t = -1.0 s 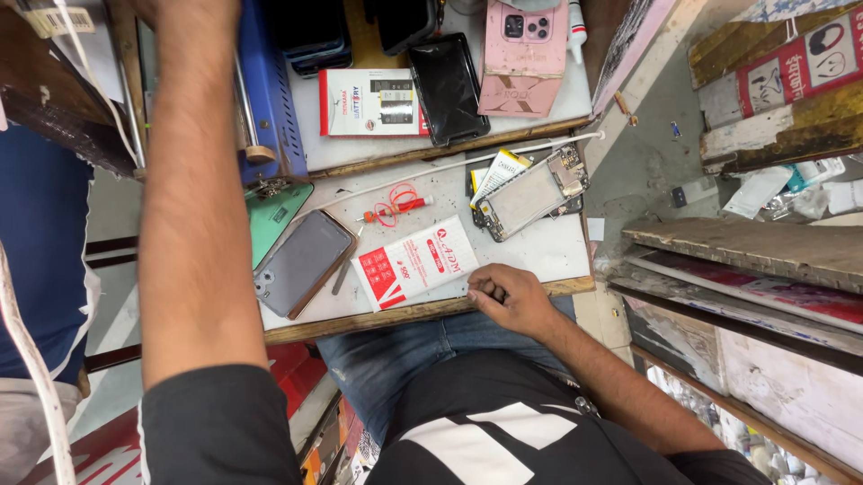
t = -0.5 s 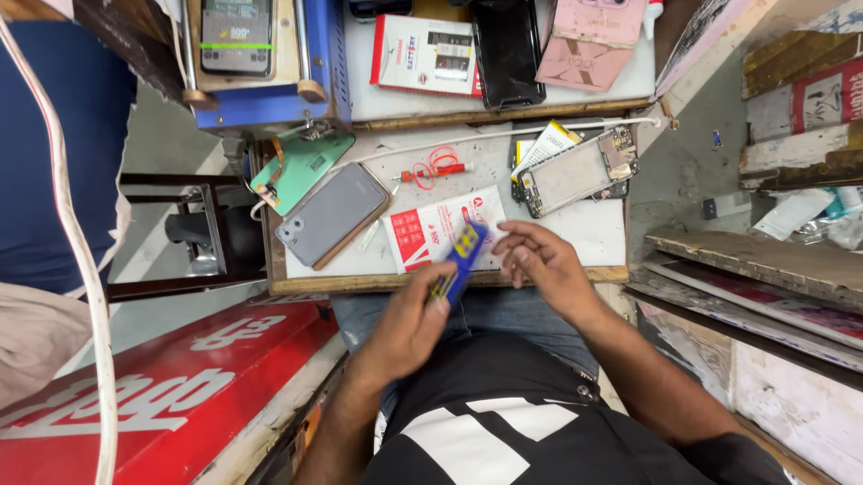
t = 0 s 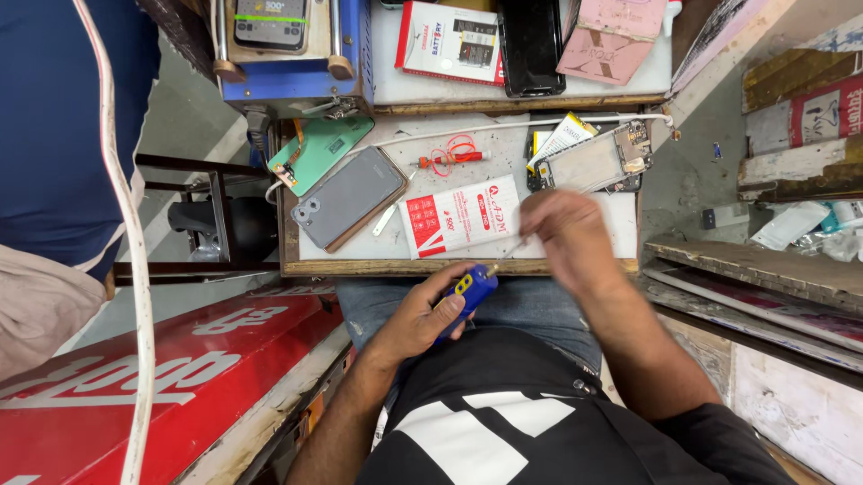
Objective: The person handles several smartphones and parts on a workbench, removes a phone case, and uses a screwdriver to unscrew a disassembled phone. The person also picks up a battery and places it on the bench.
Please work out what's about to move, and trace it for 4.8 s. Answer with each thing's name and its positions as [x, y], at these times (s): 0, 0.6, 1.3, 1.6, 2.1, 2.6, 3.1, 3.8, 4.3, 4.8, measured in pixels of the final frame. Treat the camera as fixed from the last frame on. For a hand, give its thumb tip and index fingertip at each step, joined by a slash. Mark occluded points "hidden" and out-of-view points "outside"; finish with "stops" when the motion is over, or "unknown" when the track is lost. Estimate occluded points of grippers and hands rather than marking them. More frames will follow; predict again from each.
blue electric screwdriver: [467, 295] [434, 287] [412, 279] [386, 281] [449, 281] [440, 272] [434, 264] [382, 240] [349, 201] [331, 224]
disassembled silver phone frame: [593, 162] [593, 162] [593, 162] [593, 162] [593, 162] [593, 162] [593, 162] [559, 167] [562, 184] [493, 204]
thin metal screwdriver bit: [514, 248] hidden hidden hidden [479, 249] [464, 235] [458, 220] [400, 193] [374, 175] [383, 178]
left hand: [459, 302]/[473, 270] [437, 266]/[447, 255] [412, 256]/[419, 239] [401, 266]/[398, 244] [462, 290]/[459, 258] [451, 281]/[447, 253] [446, 273]/[441, 245] [403, 247]/[378, 217] [362, 218]/[340, 180] [471, 226]/[482, 221]
right hand: [554, 206]/[537, 217] [507, 233]/[495, 240] [478, 239]/[469, 231] [470, 239]/[464, 244] [507, 235]/[501, 232] [597, 181]/[595, 173] [578, 207]/[552, 149] [576, 196]/[541, 142] [564, 215]/[544, 160] [516, 238]/[495, 179]

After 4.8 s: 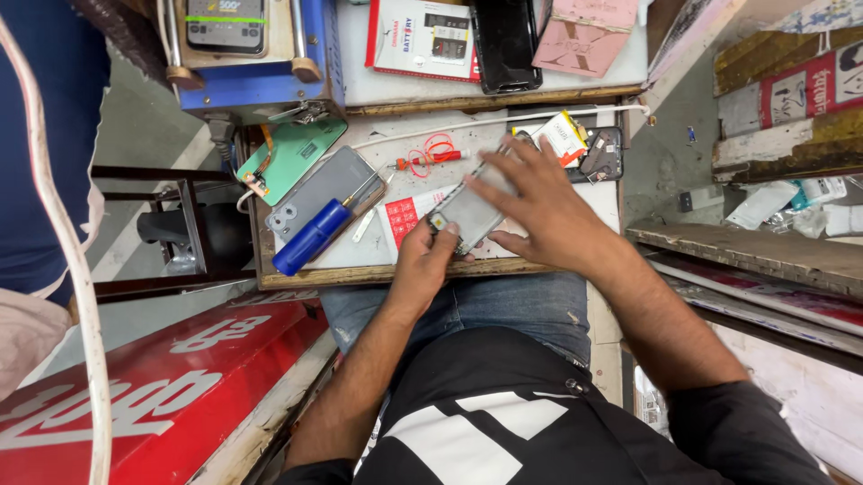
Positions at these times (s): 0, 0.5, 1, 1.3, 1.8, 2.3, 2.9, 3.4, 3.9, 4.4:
disassembled silver phone frame: [475, 206] [494, 208] [491, 229] [477, 223] [452, 200] [463, 194] [480, 206] [482, 212] [473, 223] [477, 216]
left hand: [454, 225]/[465, 219] [447, 240]/[453, 216] [477, 236]/[484, 197] [463, 234]/[469, 195] [439, 218]/[416, 169] [469, 264]/[440, 210] [470, 276]/[448, 224] [469, 282]/[452, 229] [453, 277]/[437, 217] [491, 257]/[489, 205]
right hand: [500, 236]/[476, 178] [538, 183]/[524, 165] [538, 194]/[503, 180] [519, 221]/[498, 172] [477, 273]/[470, 203] [495, 234]/[481, 217] [516, 198]/[502, 199] [521, 201]/[509, 211] [512, 210]/[500, 207] [516, 208]/[494, 200]

